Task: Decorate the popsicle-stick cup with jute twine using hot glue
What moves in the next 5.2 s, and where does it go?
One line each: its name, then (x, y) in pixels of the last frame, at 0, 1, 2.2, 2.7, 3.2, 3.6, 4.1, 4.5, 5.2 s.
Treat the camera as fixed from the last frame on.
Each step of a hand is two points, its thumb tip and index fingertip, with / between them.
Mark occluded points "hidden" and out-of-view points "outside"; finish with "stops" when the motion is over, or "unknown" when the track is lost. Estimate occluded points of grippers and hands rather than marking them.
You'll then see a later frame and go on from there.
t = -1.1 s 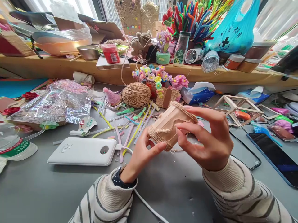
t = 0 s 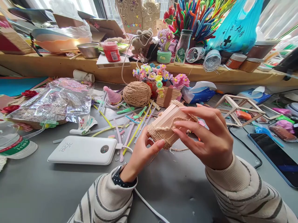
popsicle-stick cup with jute twine: (169, 125) (170, 125) (166, 121) (165, 120) (164, 123) (164, 126) stops
left hand: (164, 138)/(161, 122) (165, 139)/(161, 124) (168, 141)/(156, 122) (168, 139)/(155, 123) (172, 145)/(160, 122) (158, 134)/(163, 122) stops
right hand: (177, 129)/(177, 124) (180, 130)/(179, 131) (177, 128)/(176, 127) (176, 127)/(175, 125) (175, 128)/(173, 126) (174, 131)/(172, 129) (175, 132)/(171, 130) (175, 132)/(170, 129) (175, 131)/(172, 129)

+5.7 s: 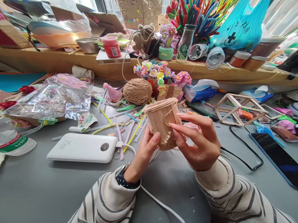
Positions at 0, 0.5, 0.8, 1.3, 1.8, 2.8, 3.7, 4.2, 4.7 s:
popsicle-stick cup with jute twine: (164, 124) (164, 124) (164, 124) (165, 124) (149, 116) (152, 117) (161, 123) (163, 126) (163, 125)
pink hot glue gun: (194, 126) (194, 126) (194, 126) (194, 126) (194, 126) (200, 128) (222, 113) (212, 109) (211, 109)
left hand: (159, 132)/(161, 117) (157, 131)/(161, 119) (159, 132)/(161, 119) (159, 131)/(162, 121) (144, 122)/(152, 113) (145, 122)/(153, 114) (157, 130)/(159, 119) (155, 135)/(160, 120) (156, 133)/(160, 119)
right hand: (177, 130)/(172, 128) (176, 129)/(172, 126) (177, 128)/(173, 127) (178, 128)/(175, 126) (182, 152)/(178, 151) (200, 135)/(208, 127) (213, 121)/(223, 116) (205, 120)/(217, 107) (203, 121)/(216, 109)

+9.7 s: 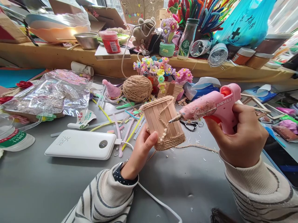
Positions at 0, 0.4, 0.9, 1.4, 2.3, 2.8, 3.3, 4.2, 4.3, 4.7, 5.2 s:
popsicle-stick cup with jute twine: (162, 123) (163, 123) (163, 123) (163, 123) (160, 122) (160, 122) (154, 117) (138, 112) (139, 113) (141, 113) (142, 113)
pink hot glue gun: (215, 104) (216, 104) (215, 104) (214, 104) (218, 105) (219, 104) (216, 101) (199, 126) (199, 127) (201, 129) (201, 129)
left hand: (155, 131)/(162, 118) (155, 131)/(161, 117) (155, 131)/(161, 118) (155, 130)/(161, 116) (157, 130)/(158, 123) (160, 130)/(156, 125) (146, 125)/(154, 117) (132, 120)/(143, 112) (133, 120)/(145, 113) (135, 121)/(146, 113) (137, 121)/(148, 115)
right hand: (206, 118)/(222, 105) (207, 118)/(222, 106) (207, 118)/(221, 107) (206, 118)/(219, 108) (206, 120)/(229, 107) (206, 120)/(229, 107) (209, 110)/(219, 109) (196, 132)/(205, 133) (197, 133)/(206, 135) (187, 139)/(185, 139) (175, 156)/(171, 156)

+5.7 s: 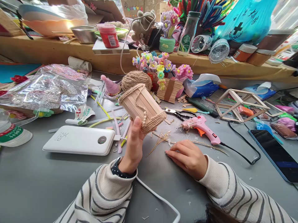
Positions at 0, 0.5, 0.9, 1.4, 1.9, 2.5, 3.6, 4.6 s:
popsicle-stick cup with jute twine: (142, 110) (143, 110) (144, 110) (151, 115) (152, 116) (153, 116) (154, 117) (160, 119)
left hand: (136, 117)/(148, 111) (137, 117)/(147, 110) (139, 118)/(145, 110) (153, 128)/(149, 114) (158, 132)/(151, 117) (159, 131)/(152, 117) (159, 129)/(153, 119) (156, 128)/(158, 119)
right hand: (171, 154)/(166, 154) (171, 154)/(167, 154) (175, 150)/(170, 149) (177, 121)/(170, 118) (170, 123)/(168, 121) (170, 125)/(168, 121) (169, 125)/(167, 119) (175, 123)/(172, 120)

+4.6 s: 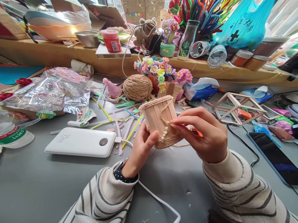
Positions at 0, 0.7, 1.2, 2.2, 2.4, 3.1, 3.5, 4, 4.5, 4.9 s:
left hand: (157, 130)/(159, 122) (159, 132)/(159, 124) (160, 133)/(159, 124) (159, 132)/(159, 123) (156, 131)/(158, 121) (153, 129)/(158, 118) stops
right hand: (176, 125)/(173, 123) (176, 126)/(174, 124) (176, 127)/(174, 124) (177, 127)/(173, 126) (177, 131)/(173, 122) (189, 161)/(165, 118) (187, 161)/(163, 122) (182, 159)/(163, 120) (179, 157)/(163, 119) (178, 157)/(162, 120)

